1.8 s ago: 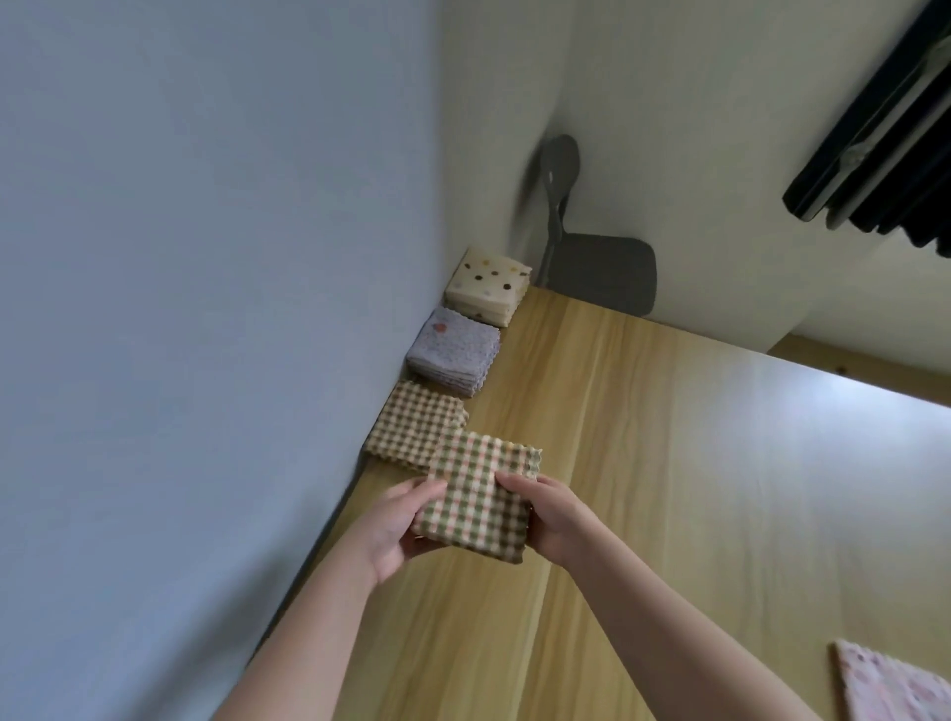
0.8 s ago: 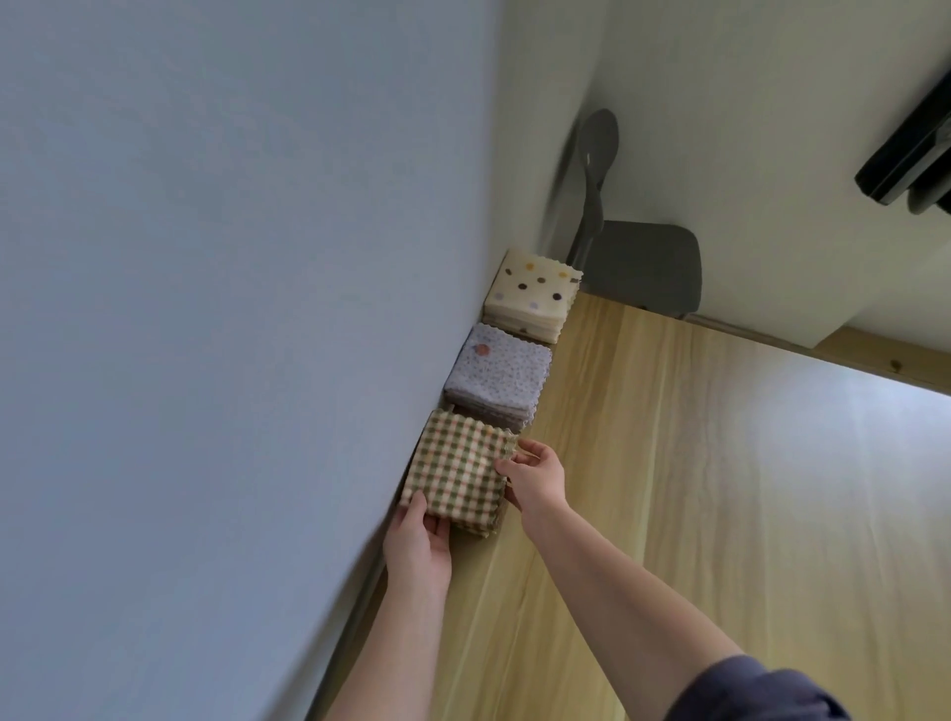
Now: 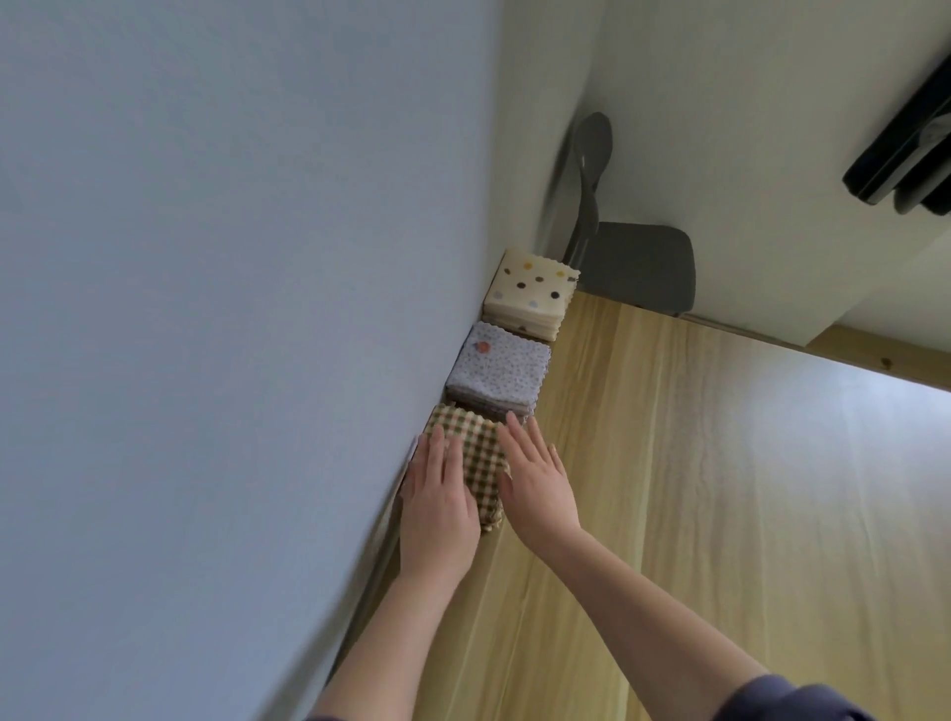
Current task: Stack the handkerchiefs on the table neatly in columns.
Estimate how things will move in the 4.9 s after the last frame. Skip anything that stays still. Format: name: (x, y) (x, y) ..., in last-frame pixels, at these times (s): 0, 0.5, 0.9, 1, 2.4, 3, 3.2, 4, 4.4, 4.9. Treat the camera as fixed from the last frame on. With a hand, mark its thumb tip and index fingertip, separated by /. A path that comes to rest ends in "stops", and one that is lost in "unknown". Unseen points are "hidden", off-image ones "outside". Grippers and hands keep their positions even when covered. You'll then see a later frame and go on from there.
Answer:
pink speckled handkerchief: outside outside outside outside outside outside (691, 703) (534, 605) (484, 617) (444, 709)
pink speckled handkerchief: hidden hidden outside outside outside outside outside (600, 654) outside outside
left hand: (454, 487)/(451, 446) (470, 484)/(445, 434) (620, 607)/(611, 564) (679, 650)/(669, 607) outside outside outside (583, 705)/(594, 666) (514, 683)/(511, 654) (438, 663)/(476, 672)
right hand: (503, 463)/(501, 416) (525, 488)/(520, 442) (740, 603)/(719, 557) (810, 649)/(783, 601) outside outside outside (596, 651)/(543, 668) (542, 670)/(539, 596) (472, 709)/(448, 664)

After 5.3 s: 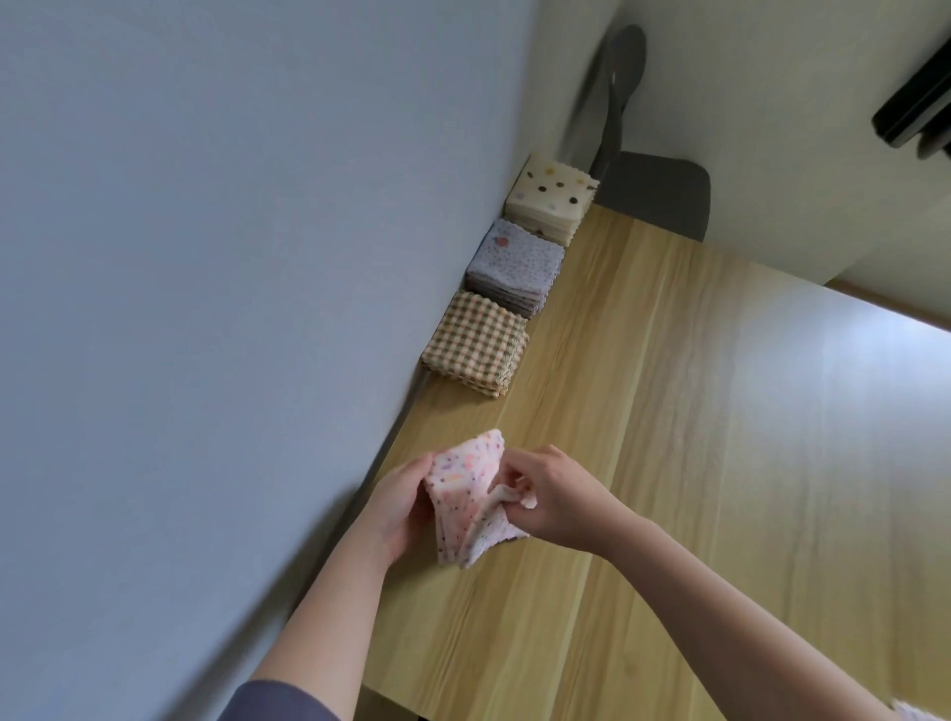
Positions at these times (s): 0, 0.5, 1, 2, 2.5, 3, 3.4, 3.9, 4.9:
pink speckled handkerchief: (461, 483) hidden hidden (401, 486) (405, 490) hidden hidden hidden hidden
pink speckled handkerchief: (493, 525) (471, 496) (468, 499) (481, 490) (480, 484) (459, 507) (447, 502) (444, 467) (422, 422)
left hand: (434, 456)/(460, 458) (416, 475)/(443, 472) (399, 477)/(424, 475) (461, 479)/(473, 473) (459, 453)/(476, 451) (411, 487)/(419, 488) (393, 478)/(390, 494) (407, 473)/(400, 483) (426, 486)/(417, 443)
right hand: (509, 499)/(508, 492) (480, 459)/(474, 456) (465, 462)/(458, 461) (498, 447)/(497, 460) (485, 476)/(465, 463) (474, 468)/(488, 482) (457, 455)/(477, 459) (462, 416)/(472, 415) (471, 438)/(455, 403)

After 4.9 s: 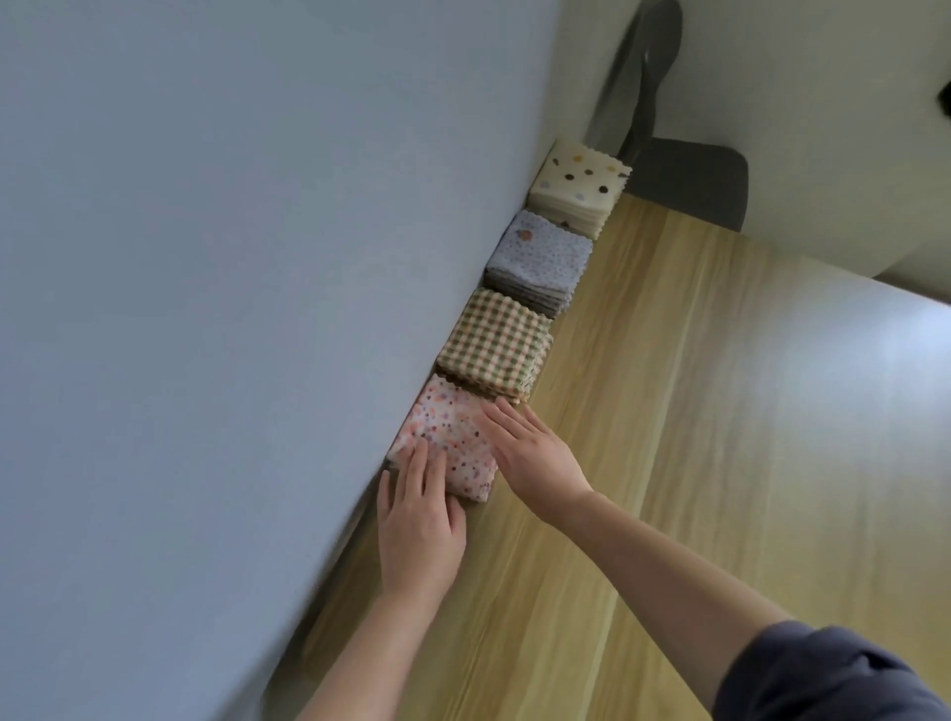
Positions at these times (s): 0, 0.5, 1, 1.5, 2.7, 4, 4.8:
brown checkered handkerchief: hidden outside outside outside outside (421, 591) (513, 431)
pink speckled handkerchief: hidden hidden outside outside outside (474, 466) (477, 482)
left hand: (447, 504)/(438, 457) (694, 575)/(693, 540) outside outside outside (376, 564)/(390, 561) (470, 445)/(474, 426)
right hand: (496, 452)/(479, 413) (778, 579)/(756, 541) outside outside outside (427, 450)/(422, 461) (552, 431)/(555, 426)

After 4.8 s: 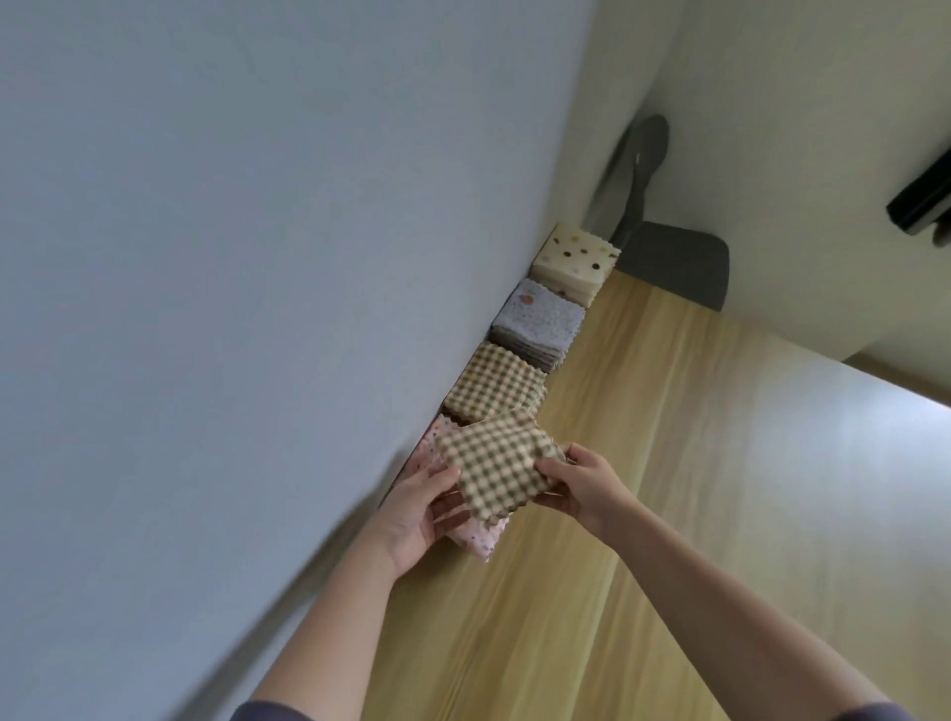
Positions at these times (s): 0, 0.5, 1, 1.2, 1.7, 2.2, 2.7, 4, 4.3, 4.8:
brown checkered handkerchief: (501, 464) (512, 471) (514, 441) (512, 412) (503, 381) (498, 387) stops
pink speckled handkerchief: (461, 513) (461, 513) (461, 513) (461, 513) (461, 513) (461, 513) (460, 486) (446, 463) stops
left hand: (464, 471)/(467, 457) (484, 450)/(489, 436) (490, 415)/(493, 411) (488, 391)/(490, 388) (468, 389)/(475, 380) (458, 408)/(452, 406) (429, 489)/(430, 483) (437, 522)/(430, 522) (587, 572)/(590, 571) outside
right hand: (533, 465)/(537, 461) (537, 464)/(525, 454) (538, 438)/(527, 427) (535, 415)/(526, 406) (525, 388)/(519, 378) (520, 392)/(516, 387) (530, 447)/(538, 437) (527, 488)/(536, 475) (657, 563)/(655, 552) outside

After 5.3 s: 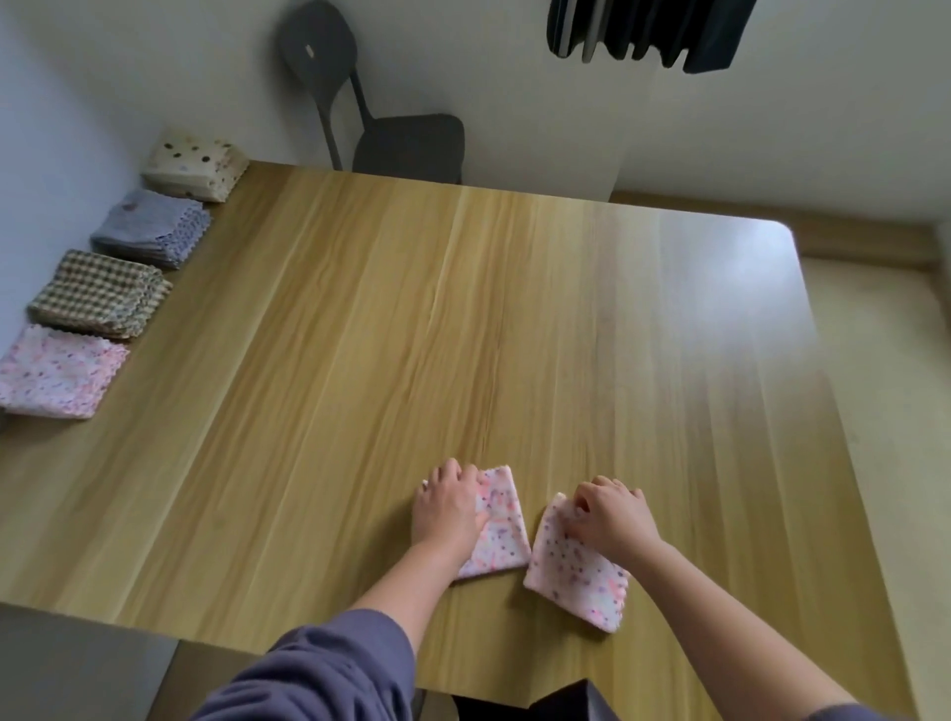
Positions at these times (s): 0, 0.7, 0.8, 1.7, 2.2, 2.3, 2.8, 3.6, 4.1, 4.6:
pink speckled handkerchief: (490, 523) (447, 500) (443, 495) (166, 413) hidden hidden hidden hidden hidden hidden
pink speckled handkerchief: (580, 568) (578, 525) (578, 522) (260, 443) (71, 408) (68, 402) (62, 389) (78, 393) (78, 394) (106, 407)
left hand: (491, 503)/(475, 471) (491, 517)/(483, 472) (470, 512)/(476, 467) (127, 409)/(158, 405) outside outside outside outside outside outside/(10, 404)
right hand: (567, 504)/(574, 508) (584, 489)/(587, 492) (583, 485)/(581, 485) (215, 412)/(228, 419) (9, 369)/(32, 376) (8, 365)/(27, 370) outside/(8, 355) (1, 353)/(28, 356) outside/(31, 346) (42, 368)/(61, 359)

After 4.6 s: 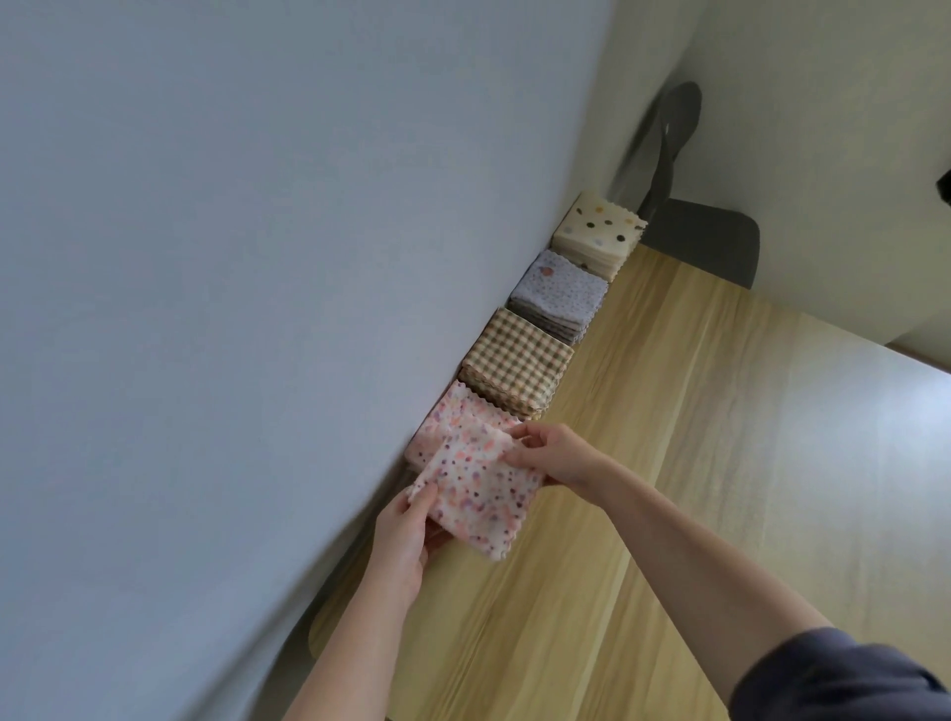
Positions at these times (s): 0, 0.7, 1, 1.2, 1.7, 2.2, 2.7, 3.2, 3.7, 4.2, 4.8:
pink speckled handkerchief: (478, 485) (460, 439) (480, 468) stops
left hand: (436, 481)/(445, 479) (425, 447)/(423, 450) (422, 476)/(419, 453) (472, 470)/(443, 440) (523, 408)/(512, 359) (509, 408)/(514, 366) (514, 404)/(517, 368) (543, 396)/(544, 352) (552, 364)/(557, 326) (555, 374)/(548, 340) (576, 333)/(575, 290)
right hand: (499, 456)/(499, 442) (494, 400)/(499, 408) (499, 414)/(496, 392) (491, 447)/(477, 417) (600, 262)/(604, 233) (571, 235)/(573, 217) (559, 252)/(562, 235) (539, 269)/(554, 234) (551, 249)/(566, 217) (542, 262)/(554, 231) (554, 254)/(566, 224)

